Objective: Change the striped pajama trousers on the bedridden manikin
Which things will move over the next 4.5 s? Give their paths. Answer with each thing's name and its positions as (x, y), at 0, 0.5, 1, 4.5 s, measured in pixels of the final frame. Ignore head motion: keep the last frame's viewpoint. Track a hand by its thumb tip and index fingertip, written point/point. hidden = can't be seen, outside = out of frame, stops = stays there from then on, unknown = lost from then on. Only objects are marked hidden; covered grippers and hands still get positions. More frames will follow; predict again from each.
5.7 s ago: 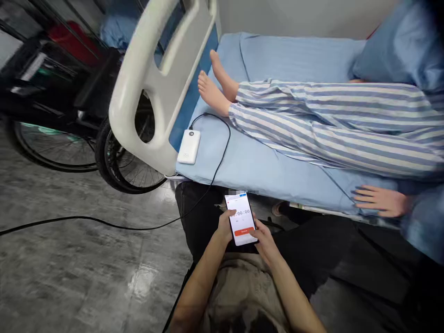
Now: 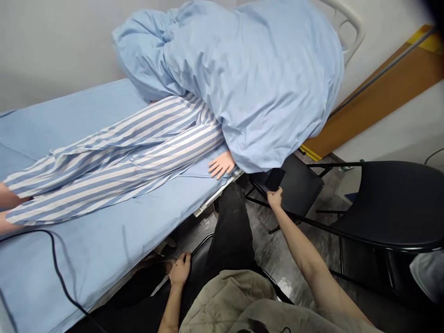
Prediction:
black folding chair: (300, 188) (297, 190) (298, 190) (259, 189)
left hand: (187, 253)/(189, 254) (188, 253)/(189, 255) (188, 254)/(190, 255) (88, 332)/(69, 328)

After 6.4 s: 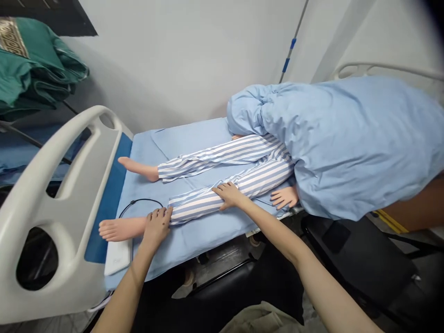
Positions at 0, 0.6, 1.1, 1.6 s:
left hand: (166, 225)/(172, 211) (176, 226)/(170, 227) (158, 228)/(155, 236) (144, 232)/(144, 235)
right hand: (221, 210)/(213, 191) (216, 214)/(213, 205) (202, 209)/(191, 200) (196, 215)/(187, 201)

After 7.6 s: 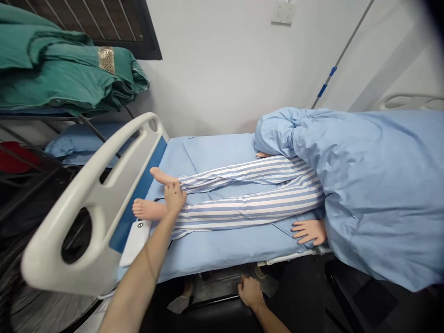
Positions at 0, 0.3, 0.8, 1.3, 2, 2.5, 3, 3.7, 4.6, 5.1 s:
left hand: (189, 197)/(189, 189) (204, 226)/(205, 225) (195, 168)/(197, 173) (193, 165)/(193, 169) (232, 157)/(230, 161) (255, 155)/(253, 158) (235, 161)/(232, 166) (187, 163)/(185, 169) (230, 153)/(227, 158) (256, 150)/(252, 155)
right hand: (243, 285)/(242, 286) (232, 291)/(233, 294) (209, 163)/(215, 168) (209, 155)/(215, 157) (252, 144)/(258, 151) (267, 142)/(272, 146) unknown

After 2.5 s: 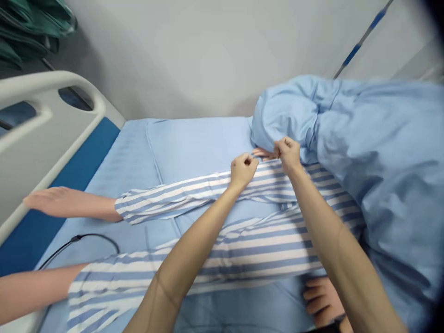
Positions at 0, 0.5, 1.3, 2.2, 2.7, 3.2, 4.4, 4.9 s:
left hand: (251, 163)/(248, 169) (213, 178)/(207, 188) (123, 179)/(117, 191) (210, 157)/(202, 167) (254, 152)/(245, 163) (252, 161)/(245, 170) (156, 176)/(151, 189) (213, 163)/(207, 172)

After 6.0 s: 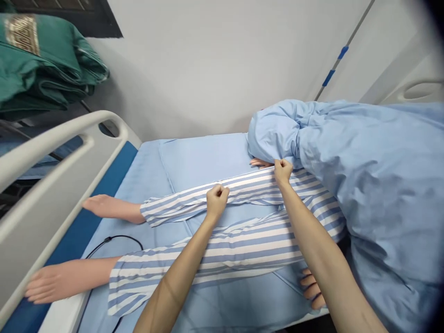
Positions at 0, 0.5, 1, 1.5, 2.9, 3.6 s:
left hand: (228, 188)/(224, 198) (140, 246)/(138, 261) (139, 254)/(134, 271) (192, 246)/(183, 262) (276, 243)/(267, 257) (140, 255)/(130, 273)
right hand: (277, 161)/(279, 167) (202, 231)/(212, 243) (161, 249)/(174, 261) (217, 234)/(228, 247) (324, 209)/(332, 223) (167, 270)/(181, 281)

